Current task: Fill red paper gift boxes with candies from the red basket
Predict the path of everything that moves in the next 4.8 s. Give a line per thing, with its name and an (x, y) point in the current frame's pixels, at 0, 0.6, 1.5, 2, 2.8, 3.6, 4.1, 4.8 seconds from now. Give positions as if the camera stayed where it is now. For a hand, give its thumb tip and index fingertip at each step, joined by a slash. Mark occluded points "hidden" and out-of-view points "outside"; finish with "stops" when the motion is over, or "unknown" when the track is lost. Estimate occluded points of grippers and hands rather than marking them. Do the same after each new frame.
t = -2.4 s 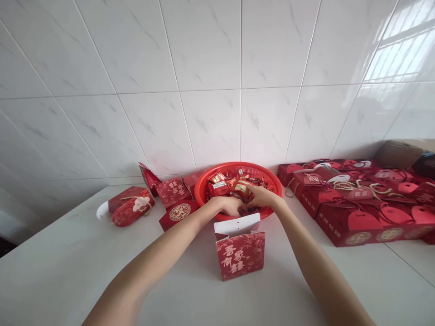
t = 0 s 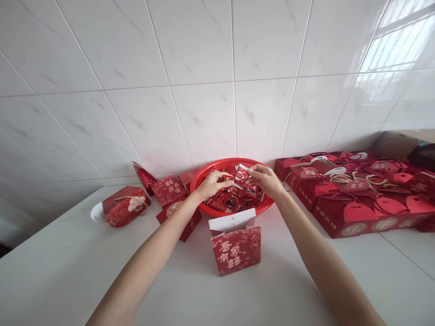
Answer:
left hand: (238, 184)/(235, 182) (237, 186)/(234, 185) (230, 176)/(233, 180) (236, 185)/(233, 183) (231, 185)/(234, 169) (238, 184)/(238, 169) (240, 183)/(239, 172) (239, 183)/(244, 183)
right hand: (246, 170)/(251, 173) (241, 176)/(249, 178) (246, 183)/(241, 177) (238, 184)/(239, 179) (242, 178)/(245, 178) (243, 179)/(249, 172) (244, 178)/(249, 171) (244, 175)/(242, 171)

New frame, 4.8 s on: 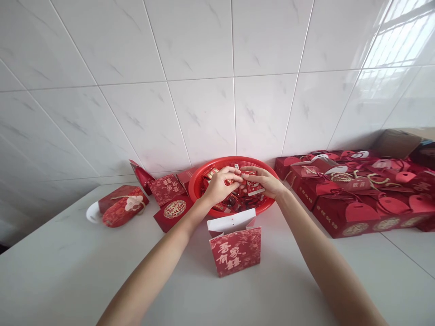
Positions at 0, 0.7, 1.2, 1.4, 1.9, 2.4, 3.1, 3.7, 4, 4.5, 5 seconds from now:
left hand: (239, 182)/(243, 182) (232, 180)/(233, 176) (237, 177)/(239, 174) (239, 178)/(241, 175) (233, 184)/(245, 181) (224, 195)/(229, 195) (230, 195)/(233, 187) (230, 179)/(230, 167) (231, 177)/(229, 170) (226, 182)/(239, 174) (237, 175)/(230, 157)

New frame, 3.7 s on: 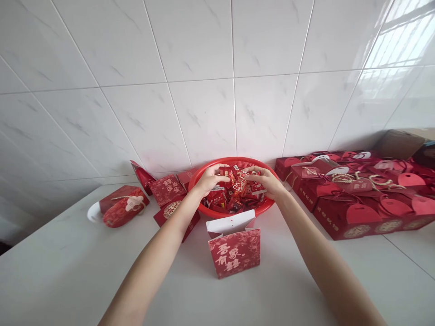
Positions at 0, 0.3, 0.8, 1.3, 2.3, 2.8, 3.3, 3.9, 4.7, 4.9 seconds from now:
red floral gift box with Chinese characters: (235, 250) (235, 250) (235, 250) (235, 250) (235, 250) (233, 242) (231, 243) (232, 241) (232, 243) (234, 246)
handful of red wrapped candies: (243, 180) (242, 181) (242, 181) (241, 179) (248, 178) (247, 195) (242, 205) (245, 192) (237, 199) (240, 213)
left hand: (230, 180)/(230, 168) (230, 178)/(229, 171) (226, 183)/(239, 175) (237, 176)/(230, 158) (218, 210)/(220, 215) (223, 221)/(230, 218) (221, 234)/(231, 215) (221, 236)/(231, 208) (221, 239)/(231, 212) (219, 263)/(238, 233)
right hand: (243, 177)/(244, 172) (242, 178)/(243, 173) (243, 176)/(244, 171) (242, 173)/(243, 167) (252, 179)/(250, 164) (254, 195)/(241, 186) (246, 209)/(230, 207) (228, 201)/(223, 190) (216, 210)/(228, 203) (224, 234)/(234, 219)

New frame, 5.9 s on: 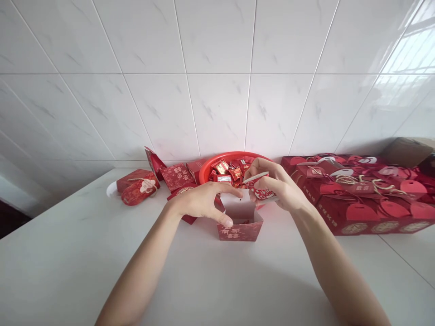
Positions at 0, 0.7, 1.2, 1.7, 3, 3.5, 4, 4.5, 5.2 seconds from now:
red floral gift box with Chinese characters: (239, 223) (239, 228) (240, 225) (239, 201) (241, 200) (241, 199) stops
handful of red wrapped candies: (260, 188) (244, 204) hidden hidden hidden hidden hidden hidden hidden
left hand: (231, 225)/(244, 198) (234, 225)/(248, 199) (235, 212)/(244, 200) (224, 177)/(231, 172) (229, 171)/(227, 164) (229, 172)/(228, 172) (227, 164)/(221, 175) (224, 163)/(205, 182) (224, 163)/(214, 180)
right hand: (252, 184)/(255, 180) (247, 201)/(236, 201) (251, 189)/(251, 188) (244, 180)/(240, 166) (252, 165)/(254, 171) (251, 164)/(251, 173) (255, 161)/(255, 170) (257, 161)/(257, 172) (261, 157)/(265, 170)

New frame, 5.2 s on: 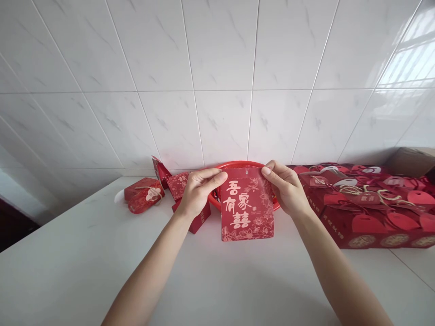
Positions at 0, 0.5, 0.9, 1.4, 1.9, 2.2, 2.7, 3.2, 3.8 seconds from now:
left hand: (228, 173)/(219, 189) (232, 176)/(230, 175) (232, 177)/(228, 177) (232, 176)/(227, 184) (231, 176)/(224, 187) (229, 175)/(226, 183) (232, 174)/(229, 179) (229, 172)/(224, 180) (230, 173)/(228, 178)

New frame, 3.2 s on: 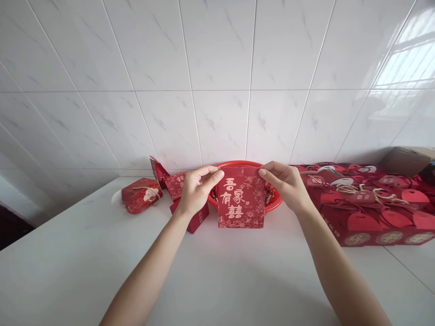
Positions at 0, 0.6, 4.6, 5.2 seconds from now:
red gift box with wedding couple picture: (159, 172) (159, 172) (175, 167) (250, 255)
left hand: (226, 172)/(221, 180) (228, 173)/(226, 178) (169, 131)/(175, 133) (244, 228)/(253, 232)
right hand: (258, 169)/(260, 179) (260, 169)/(261, 178) (253, 247)/(250, 257) (265, 237)/(265, 242)

